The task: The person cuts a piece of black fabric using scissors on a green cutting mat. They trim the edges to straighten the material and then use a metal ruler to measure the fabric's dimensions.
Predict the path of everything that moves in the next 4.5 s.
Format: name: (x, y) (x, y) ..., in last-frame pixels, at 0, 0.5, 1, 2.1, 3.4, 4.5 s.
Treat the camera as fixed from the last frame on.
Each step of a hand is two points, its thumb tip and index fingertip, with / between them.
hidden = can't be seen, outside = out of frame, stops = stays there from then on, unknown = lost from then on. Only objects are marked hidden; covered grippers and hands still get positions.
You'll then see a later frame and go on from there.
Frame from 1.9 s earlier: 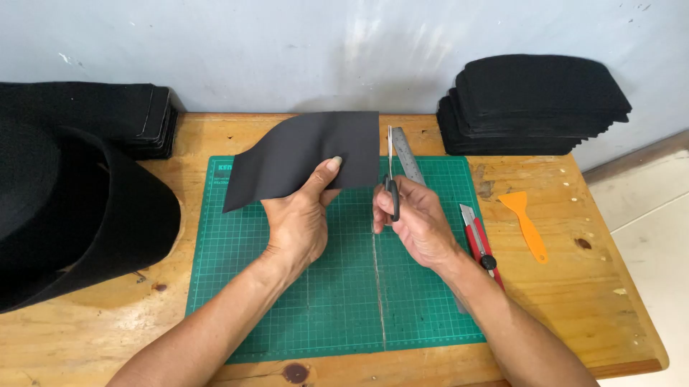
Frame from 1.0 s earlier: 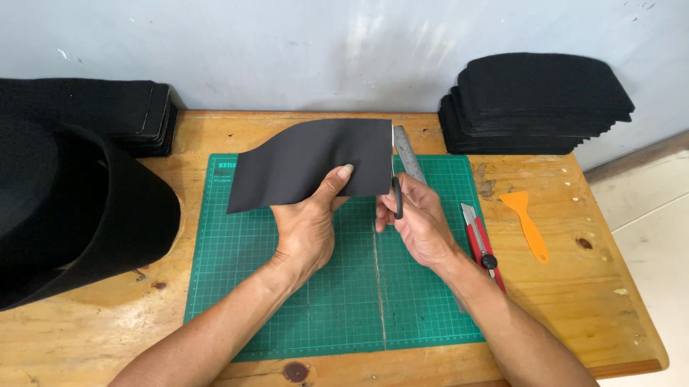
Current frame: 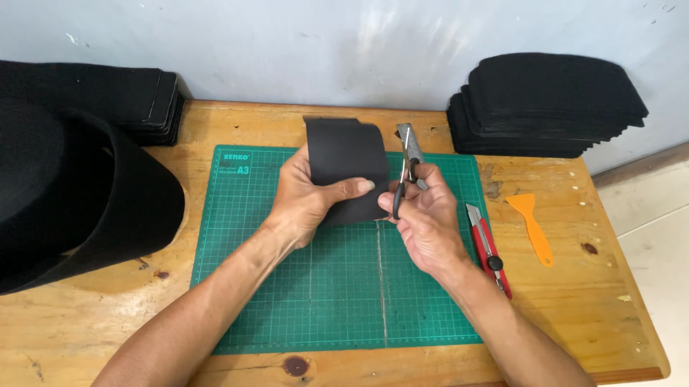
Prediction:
black rectangular fabric piece: (344, 145) (307, 122) (291, 112) (301, 120) (312, 127) (328, 136)
black-handled scissors: (406, 174) (388, 184) (374, 196) (371, 199) (375, 197) (381, 192)
left hand: (368, 181)/(347, 150) (346, 160)/(315, 121) (328, 139)/(296, 109) (334, 147)/(308, 118) (343, 156)/(318, 128) (357, 173)/(334, 141)
right hand: (386, 196)/(408, 175) (380, 199)/(380, 207) (369, 215)/(371, 221) (363, 218)/(368, 227) (366, 216)/(371, 227) (369, 209)/(376, 222)

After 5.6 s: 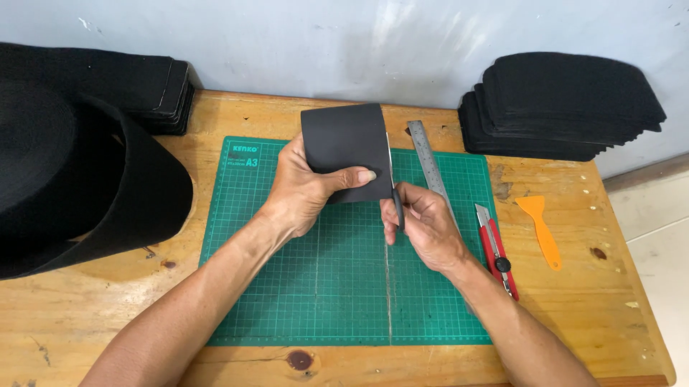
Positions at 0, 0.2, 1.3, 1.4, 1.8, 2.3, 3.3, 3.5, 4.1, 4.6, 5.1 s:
black rectangular fabric piece: (344, 135) (331, 126) (344, 145) (335, 149) (320, 147) (328, 157) (336, 156) (336, 156) (339, 154) (342, 158) (343, 158)
black-handled scissors: (394, 185) (396, 187) (411, 178) (404, 182) (400, 184) (388, 196) (390, 193) (389, 192) (390, 194) (392, 192) (408, 184)
left hand: (372, 173)/(350, 139) (360, 159)/(336, 127) (372, 163)/(347, 140) (355, 141)/(331, 127) (343, 131)/(319, 116) (347, 141)/(328, 126) (358, 153)/(340, 133) (360, 153)/(340, 133) (363, 158)/(342, 134) (370, 165)/(347, 139) (369, 165)/(348, 141)
right hand: (382, 203)/(388, 218) (389, 202)/(387, 217) (390, 199)/(404, 190) (386, 205)/(399, 195) (393, 200)/(389, 205) (379, 218)/(385, 224) (378, 218)/(386, 224) (380, 213)/(389, 226) (382, 213)/(384, 222) (384, 211)/(389, 222) (396, 192)/(385, 207)

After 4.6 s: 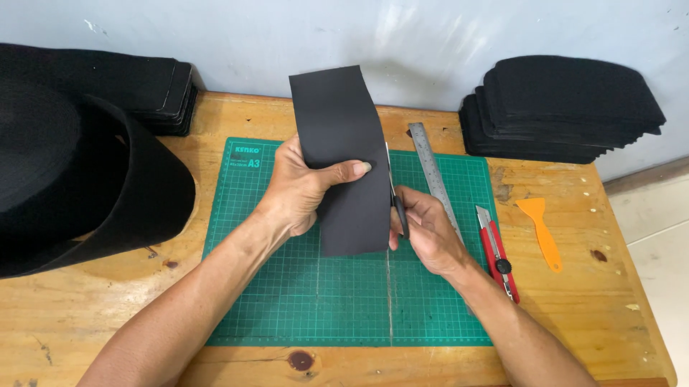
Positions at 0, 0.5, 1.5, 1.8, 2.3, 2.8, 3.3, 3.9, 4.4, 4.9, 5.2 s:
black rectangular fabric piece: (344, 159) (345, 159) (330, 159) (333, 160) (337, 164) (338, 166) (340, 170) (343, 176) (348, 181) (349, 186) (338, 196)
black-handled scissors: (394, 193) (410, 185) (399, 186) (389, 198) (390, 195) (390, 195) (390, 194) (390, 192) (392, 191) (394, 200) (399, 186)
left hand: (372, 166)/(350, 141) (371, 166)/(350, 143) (349, 132)/(332, 126) (348, 136)/(332, 128) (356, 142)/(339, 131) (358, 146)/(341, 133) (359, 146)/(341, 135) (364, 152)/(349, 141) (369, 158)/(355, 147) (360, 151)/(345, 141) (354, 150)/(336, 136)
right hand: (385, 212)/(391, 223) (398, 194)/(387, 208) (397, 195)/(400, 217) (381, 219)/(386, 226) (383, 212)/(389, 227) (383, 211)/(389, 226) (379, 212)/(386, 228) (380, 209)/(388, 227) (381, 207)/(388, 226) (373, 221)/(388, 211) (390, 199)/(387, 209)

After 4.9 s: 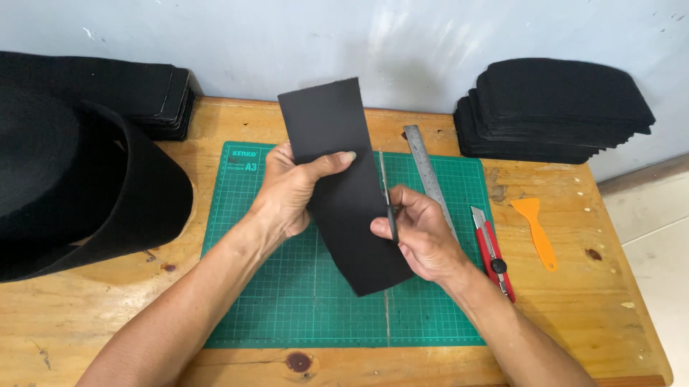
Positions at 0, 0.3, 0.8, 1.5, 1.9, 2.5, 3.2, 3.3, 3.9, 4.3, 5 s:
black rectangular fabric piece: (344, 188) (333, 198) (333, 198) (339, 201) (341, 205) (341, 207) (346, 211) (346, 211) (343, 219) (345, 225) (344, 225)
black-handled scissors: (389, 201) (393, 187) (385, 194) (380, 200) (381, 199) (381, 197) (387, 197) (385, 197) (393, 187) (380, 202) (380, 200)
right hand: (369, 222)/(383, 212) (385, 201)/(382, 211) (379, 210)/(381, 222) (374, 213)/(378, 228) (372, 213)/(379, 231) (371, 213)/(379, 230) (376, 202)/(379, 222) (383, 209)/(385, 223) (381, 201)/(381, 215) (372, 215)/(375, 228) (371, 213)/(379, 231)

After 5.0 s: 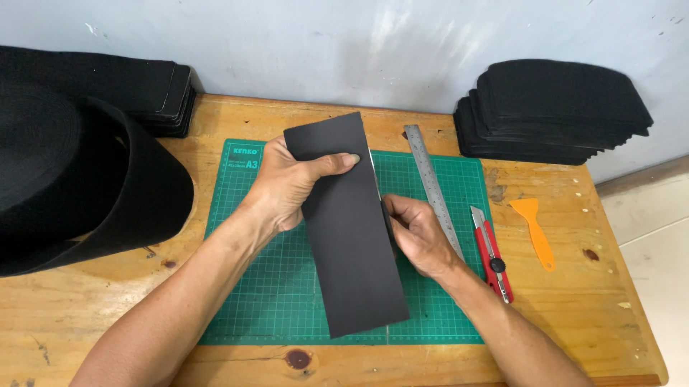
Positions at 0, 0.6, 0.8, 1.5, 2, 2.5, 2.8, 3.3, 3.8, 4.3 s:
black rectangular fabric piece: (346, 223) (350, 231) (353, 233) (354, 239) (349, 240) (351, 241) (352, 244) (351, 249) (353, 255) (307, 264)
black-handled scissors: (381, 199) (385, 200) (384, 200) (385, 200) (387, 194) (381, 199) (383, 201) (383, 199) (385, 199) (408, 177)
left hand: (360, 160)/(342, 147) (365, 164)/(349, 151) (365, 167)/(350, 154) (354, 160)/(340, 148) (355, 160)/(342, 150) (358, 165)/(345, 154) (360, 162)/(348, 155) (361, 167)/(349, 160) (365, 171)/(354, 165) (352, 208)/(344, 167)
right hand: (372, 211)/(380, 229) (374, 211)/(380, 228) (370, 211)/(379, 228) (369, 224)/(381, 221) (379, 205)/(382, 220) (373, 211)/(382, 230) (373, 214)/(375, 231) (376, 213)/(378, 230) (373, 213)/(380, 231) (393, 190)/(391, 195)

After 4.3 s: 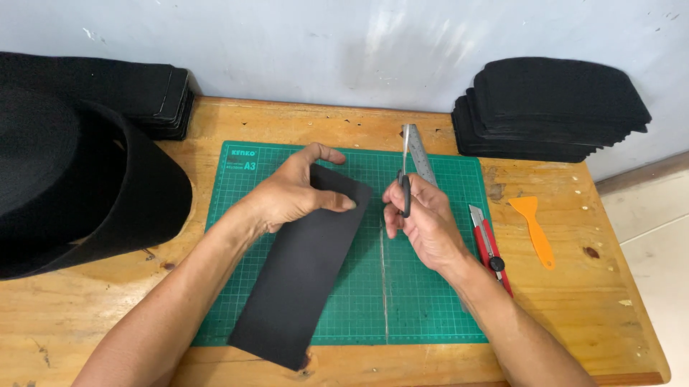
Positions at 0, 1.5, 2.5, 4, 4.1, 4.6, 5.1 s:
black rectangular fabric piece: (305, 263) (313, 166) (233, 148) (235, 152) (235, 152) (234, 149) (241, 148)
black-handled scissors: (405, 175) (415, 169) (380, 201) stops
left hand: (349, 207)/(341, 166) (392, 205)/(384, 192) (361, 158)/(349, 145) (355, 159)/(341, 144) (358, 161)/(342, 147) (361, 164)/(348, 148) (364, 166)/(352, 151)
right hand: (390, 189)/(389, 194) (397, 186)/(417, 172) (374, 216)/(368, 227) (371, 213)/(369, 231) stops

